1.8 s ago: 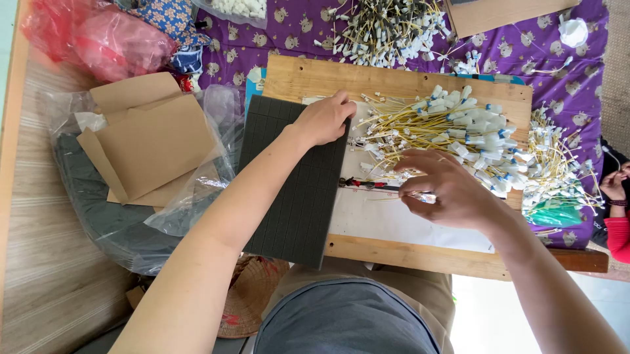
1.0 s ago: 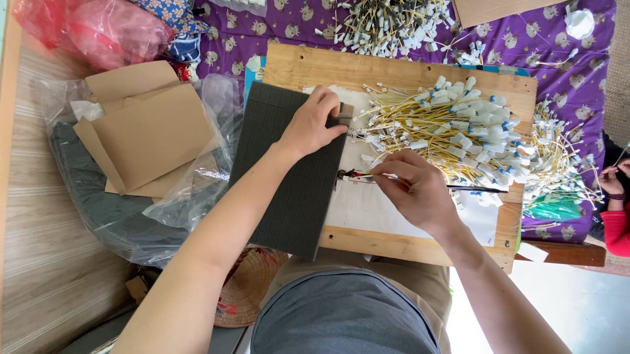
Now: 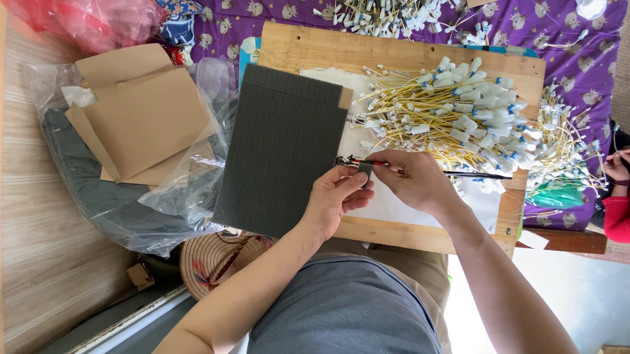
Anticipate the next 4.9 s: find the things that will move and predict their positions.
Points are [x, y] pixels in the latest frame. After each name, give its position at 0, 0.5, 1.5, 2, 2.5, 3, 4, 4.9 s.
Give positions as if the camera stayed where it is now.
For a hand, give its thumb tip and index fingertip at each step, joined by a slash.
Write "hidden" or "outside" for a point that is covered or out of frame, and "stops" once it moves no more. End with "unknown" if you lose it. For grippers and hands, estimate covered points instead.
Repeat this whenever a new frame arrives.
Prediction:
small dark grey foam pad: [365, 171] [366, 170] [378, 175] [369, 180] [363, 184] stops
yellow wire with white connectors: [378, 163] [379, 163] [388, 185] [378, 195] [384, 184] stops
bunch of yellow wires with white connectors: hidden hidden hidden hidden [433, 116] [436, 125] [496, 126] [489, 172]
left hand: [366, 177]/[362, 174] [365, 174]/[361, 189] [352, 154]/[373, 143] [375, 199]/[380, 165] [359, 185]/[365, 177] [335, 118]/[338, 116] [413, 179]/[412, 157] [447, 192]/[461, 183]
right hand: [377, 167]/[366, 159] [381, 167]/[381, 162] [389, 188]/[389, 185] [382, 193]/[375, 199] [405, 116]/[417, 99] [428, 125]/[423, 125] [494, 77]/[469, 87] [590, 107]/[566, 99]

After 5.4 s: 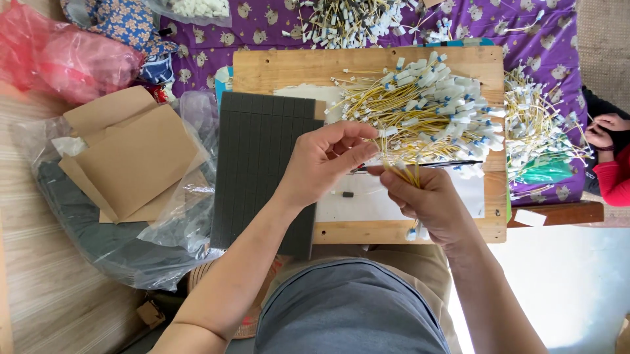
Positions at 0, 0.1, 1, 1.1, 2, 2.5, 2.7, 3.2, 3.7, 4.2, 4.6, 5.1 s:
small dark grey foam pad: hidden hidden hidden [316, 122] [330, 186] [345, 176] [345, 178] [346, 169] [356, 179] [360, 181] [360, 191] [344, 190]
bunch of yellow wires with white connectors: [408, 177] [399, 183] [380, 159] [381, 159] [379, 158] [381, 162] [380, 163] [394, 159] [408, 175] [408, 178] [407, 180] [420, 171]
yellow wire with white connectors: hidden hidden [355, 167] [355, 169] [354, 167] [357, 169] [356, 170] [357, 168] [368, 178] [371, 183] [372, 191] [364, 188]
left hand: [375, 152]/[377, 135] [369, 153]/[372, 134] [305, 142]/[309, 120] [314, 144]/[316, 111] [325, 195]/[320, 186] [346, 184]/[340, 183] [345, 177]/[343, 182] [329, 170]/[362, 177] [364, 188]/[360, 162] [361, 195]/[359, 144] [374, 201]/[378, 160] [356, 197]/[351, 174]
right hand: [383, 174]/[381, 188] [366, 183]/[370, 196] [355, 172]/[359, 164] [358, 175]/[361, 167] [359, 176]/[357, 167] [359, 178]/[357, 169] [359, 178]/[357, 171] [364, 170]/[369, 170] [376, 179]/[378, 180] [377, 181]/[386, 196] [376, 196]/[380, 197] [409, 157]/[397, 150]

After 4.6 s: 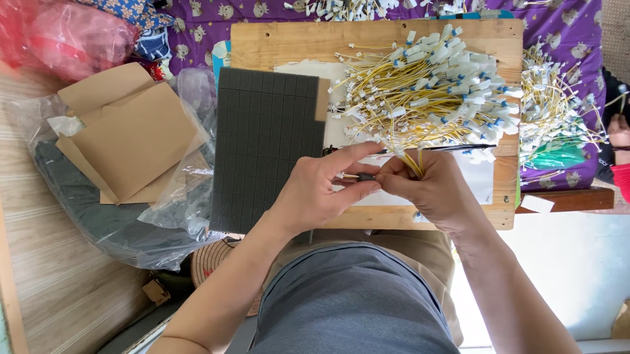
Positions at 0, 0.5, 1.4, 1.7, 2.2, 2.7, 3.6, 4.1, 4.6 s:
small dark grey foam pad: [364, 177] [347, 175] [341, 165] stops
small dark grey foam pad: hidden hidden [314, 142] [321, 160] [352, 162] [352, 166] [351, 160] [368, 172] [365, 163]
bunch of yellow wires with white connectors: [414, 165] [428, 156] [369, 146] [375, 147] [380, 148] [381, 150] [377, 146] [410, 153] [408, 164]
yellow wire with white connectors: [377, 177] [368, 173] [357, 170] [357, 170] hidden hidden hidden hidden hidden
yellow wire with white connectors: hidden hidden [350, 150] [353, 151] [361, 153] [362, 155] [360, 154] [379, 168] [380, 168]
left hand: [379, 187]/[384, 143] [360, 182]/[355, 158] [316, 148]/[303, 141] [315, 166]/[302, 152] [347, 167]/[344, 167] [350, 170]/[346, 171] [356, 171]/[360, 189] [353, 157]/[372, 155] [337, 140]/[358, 124]
right hand: [381, 182]/[385, 183] [417, 141]/[405, 133] [353, 153]/[354, 149] [352, 156]/[355, 147] [358, 157]/[360, 146] [361, 160]/[361, 150] [362, 154]/[364, 149] [378, 169]/[384, 162] [379, 171]/[385, 169]

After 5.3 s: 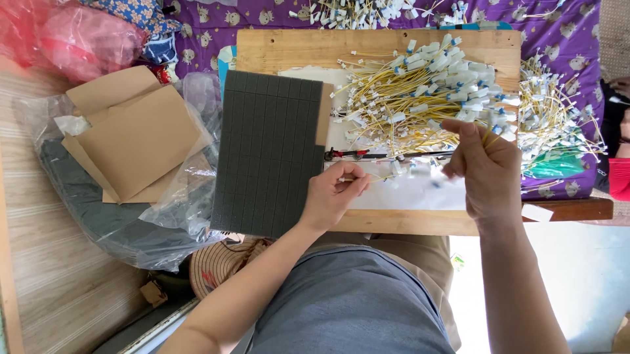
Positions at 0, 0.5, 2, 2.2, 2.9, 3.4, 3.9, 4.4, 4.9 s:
small dark grey foam pad: hidden hidden hidden hidden [315, 90] [308, 100] [344, 167] [346, 169] [350, 145]
bunch of yellow wires with white connectors: [477, 149] [380, 145] [376, 153] [373, 147] [376, 148] [380, 150] [378, 150] [378, 152] [394, 146]
left hand: [367, 179]/[363, 182] [337, 170]/[338, 166] [324, 157]/[325, 150] [329, 155]/[329, 142] [312, 111]/[313, 92] [308, 112]/[297, 109] [344, 173]/[338, 175] [348, 164]/[341, 174] [317, 150]/[358, 161]
right hand: [466, 125]/[445, 124] [362, 157]/[363, 149] [352, 157]/[357, 152] [354, 157]/[360, 155] [358, 162]/[362, 155] [359, 166]/[360, 157] [357, 163]/[358, 156] [356, 166]/[356, 157] [364, 161]/[371, 158]

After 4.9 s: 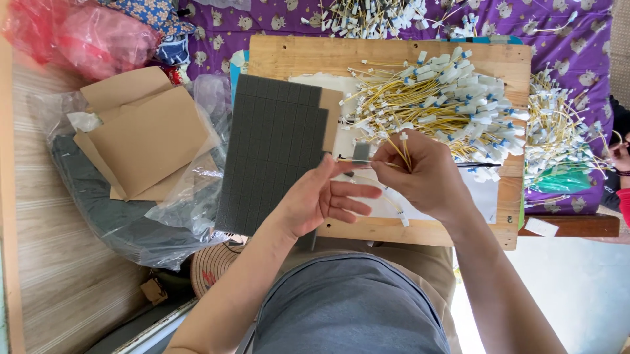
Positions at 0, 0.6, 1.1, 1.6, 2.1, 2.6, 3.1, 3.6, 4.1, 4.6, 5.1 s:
small dark grey foam pad: [361, 151] [365, 176] [373, 171] [372, 187] [364, 185] [359, 184] [359, 184] [359, 184] [359, 184] [359, 184] hidden
small dark grey foam pad: hidden hidden hidden hidden hidden hidden [318, 122] [310, 120] [308, 140] [349, 175] [354, 172]
bunch of yellow wires with white connectors: [405, 154] [412, 172] [417, 172] [410, 175] [463, 152] [381, 158] [376, 161] [368, 156] [362, 153] [374, 155] [379, 155]
yellow wire with white connectors: [371, 162] [377, 178] [382, 178] [383, 188] [375, 187] hidden hidden hidden hidden hidden hidden
yellow wire with white connectors: hidden hidden hidden hidden hidden hidden hidden hidden [349, 162] [360, 161] [365, 163]
left hand: [328, 155]/[368, 168] [374, 188]/[368, 160] [369, 189]/[368, 135] [376, 193]/[389, 161] [374, 191]/[372, 191] [305, 145]/[307, 144] [320, 135]/[319, 120] [325, 136]/[305, 124] [306, 151]/[294, 146] [342, 184]/[339, 179] [352, 180]/[350, 178]
right hand: [374, 168]/[381, 166] [380, 180]/[386, 179] [390, 183]/[389, 183] [385, 194]/[386, 197] [460, 134]/[446, 156] [373, 167]/[364, 155] [366, 164]/[364, 159] [349, 156]/[354, 153] [347, 163]/[354, 157] [362, 165]/[365, 157] [365, 166]/[365, 157]

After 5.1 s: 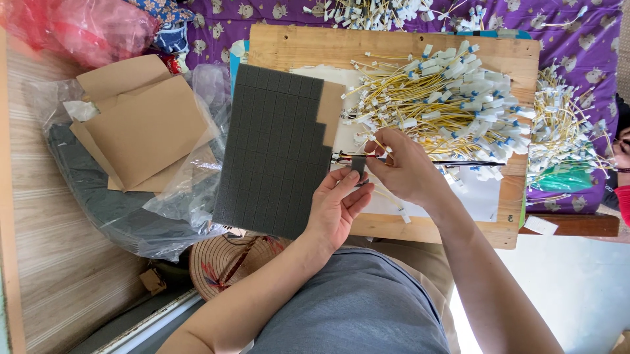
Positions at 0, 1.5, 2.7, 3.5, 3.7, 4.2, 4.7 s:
small dark grey foam pad: [358, 166] [372, 159] [378, 164] [368, 178] stops
yellow wire with white connectors: [369, 157] [380, 171] [390, 166] [382, 178] hidden hidden hidden
yellow wire with white connectors: hidden [414, 175] [420, 173] [394, 153] [358, 153] [364, 157] [368, 158]
left hand: [356, 174]/[353, 172] [377, 172]/[376, 161] [375, 182]/[373, 123] [363, 189]/[365, 178] [338, 180]/[344, 171] [320, 151]/[328, 129] [320, 154]/[325, 126]
right hand: [370, 161]/[369, 151] [379, 175]/[386, 177] [397, 173]/[398, 176] [392, 158]/[382, 150] [363, 156]/[354, 152] [373, 162]/[364, 152] [370, 164]/[363, 151]

